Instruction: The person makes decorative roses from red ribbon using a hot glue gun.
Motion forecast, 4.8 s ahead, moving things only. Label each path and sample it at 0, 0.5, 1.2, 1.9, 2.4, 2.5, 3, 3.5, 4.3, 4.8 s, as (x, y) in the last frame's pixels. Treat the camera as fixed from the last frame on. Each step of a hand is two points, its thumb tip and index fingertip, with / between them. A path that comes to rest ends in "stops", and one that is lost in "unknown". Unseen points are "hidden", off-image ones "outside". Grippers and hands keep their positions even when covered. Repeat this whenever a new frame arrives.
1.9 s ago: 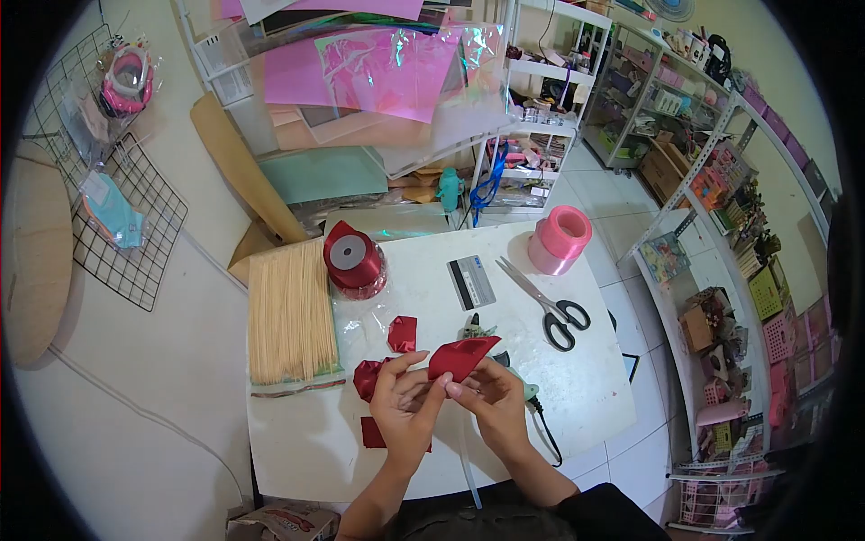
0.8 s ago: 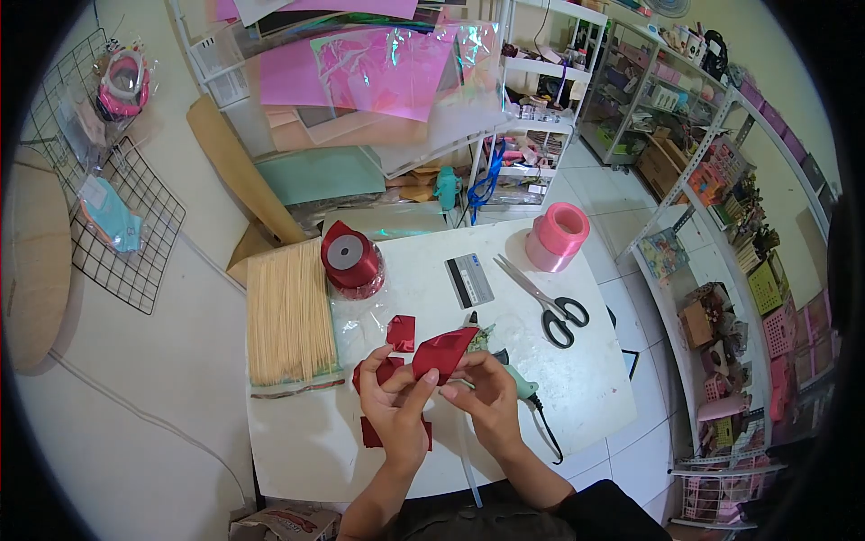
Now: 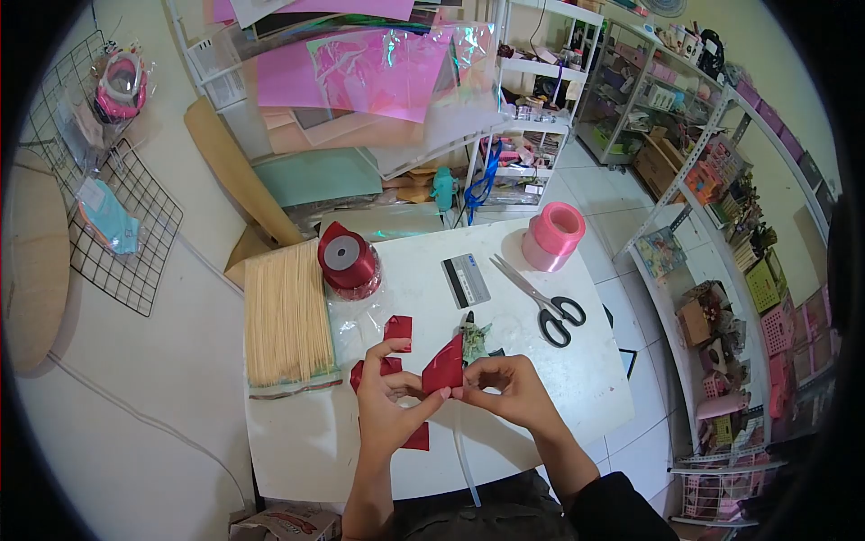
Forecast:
folded red satin ribbon piece: (445, 368) (451, 370) (449, 376) (440, 373) (445, 372) (451, 374) (460, 383) (460, 371) (472, 365) (441, 363)
left hand: (446, 391)/(407, 343) (451, 393)/(414, 344) (449, 402)/(411, 339) (441, 399)/(402, 338) (446, 397)/(404, 337) (448, 400)/(410, 339) (439, 394)/(401, 339) (440, 393)/(403, 340) (450, 392)/(445, 373) (418, 380)/(415, 364)
right hand: (458, 393)/(461, 388) (458, 390)/(469, 396) (459, 397)/(468, 398) (484, 368)/(467, 386) (464, 390)/(463, 385) (460, 399)/(465, 393) (469, 406)/(470, 396) (457, 400)/(454, 398) (474, 382)/(460, 378) (514, 405)/(515, 359)

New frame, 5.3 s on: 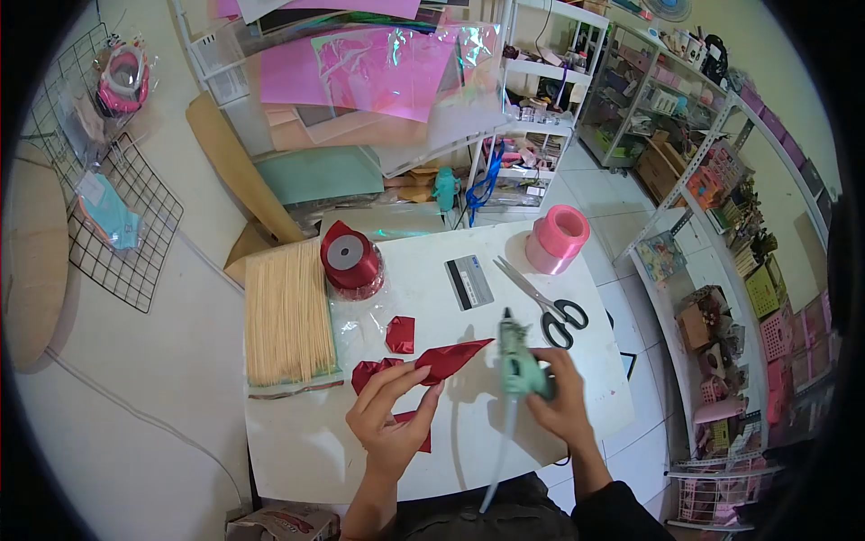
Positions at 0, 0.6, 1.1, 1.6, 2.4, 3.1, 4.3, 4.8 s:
folded red satin ribbon piece: (449, 360) (486, 370) (507, 379) (505, 376) (502, 372) (453, 362) (474, 370) (471, 371)
mint green hot glue gun: (518, 365) (563, 394) (551, 394) (547, 395) (556, 398) (494, 391) (503, 396) (503, 396)
left hand: (433, 387)/(421, 368) (458, 396)/(462, 378) (467, 402)/(482, 388) unknown
right hand: (533, 394)/(537, 356) (551, 430)/(543, 400) (542, 431)/(538, 408) (537, 433)/(535, 408) (545, 433)/(546, 409) (514, 412)/(513, 378) (464, 411)/(505, 343) (479, 403)/(506, 339)

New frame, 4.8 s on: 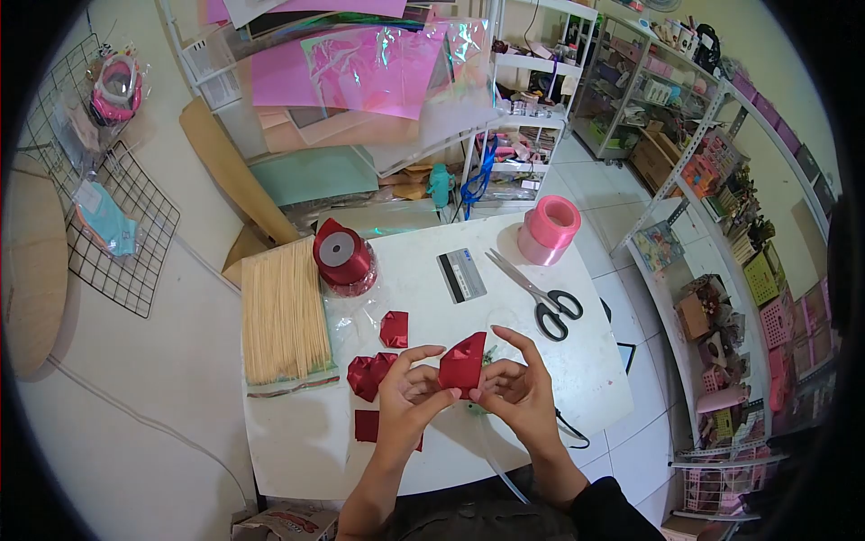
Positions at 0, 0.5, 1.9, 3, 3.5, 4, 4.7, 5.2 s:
folded red satin ribbon piece: (462, 362) (461, 363) (431, 368) (453, 377) (455, 377) (454, 378) (443, 381) (452, 395)
mint green hot glue gun: (487, 379) (487, 379) (552, 389) (506, 402) (508, 403) (507, 404) (492, 361) (481, 345)
left hand: (458, 391)/(440, 349) (458, 390)/(431, 346) (418, 361)/(411, 348) (439, 370)/(435, 359) (439, 371)/(437, 359) (440, 370)/(438, 360) (426, 371)/(422, 359) (444, 379)/(442, 360)
right hand: (471, 395)/(497, 330) (465, 391)/(494, 325) (525, 395)/(540, 371) (474, 423)/(485, 414) (476, 422)/(487, 412) (477, 420)/(486, 409) (499, 387)/(509, 359) (499, 372)/(498, 348)

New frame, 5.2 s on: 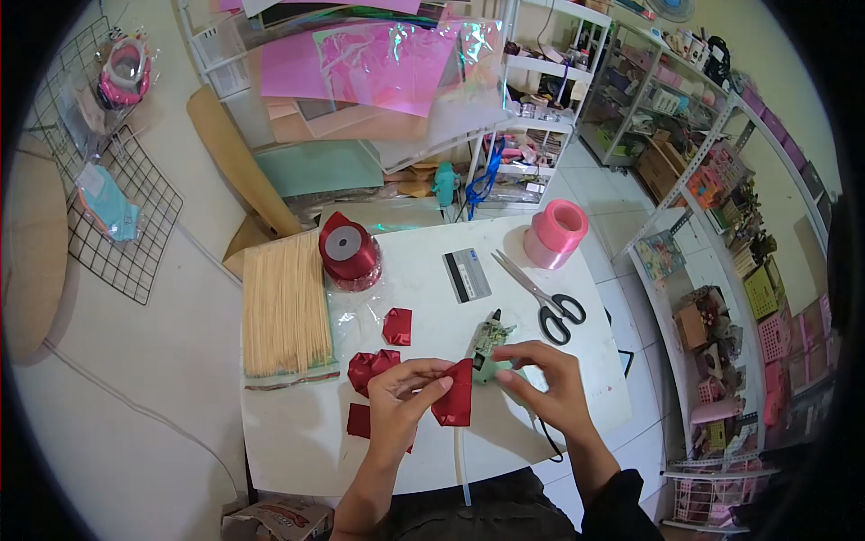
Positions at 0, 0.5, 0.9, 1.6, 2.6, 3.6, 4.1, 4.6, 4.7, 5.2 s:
folded red satin ribbon piece: (456, 395) (468, 406) (471, 420) (480, 417) (472, 416) (472, 409) stops
left hand: (448, 379)/(447, 360) (459, 389)/(464, 374) (458, 401)/(465, 388) (464, 398)/(460, 382) (463, 395)/(454, 381) (466, 399)/(457, 374) stops
right hand: (503, 373)/(503, 350) (488, 382)/(479, 371) (499, 394)/(488, 387) (492, 394)/(487, 367) (483, 396)/(468, 357) (484, 394)/(468, 353) (491, 404)/(476, 351) (510, 378)/(514, 359) (501, 376)/(502, 360) (480, 397)/(476, 387)

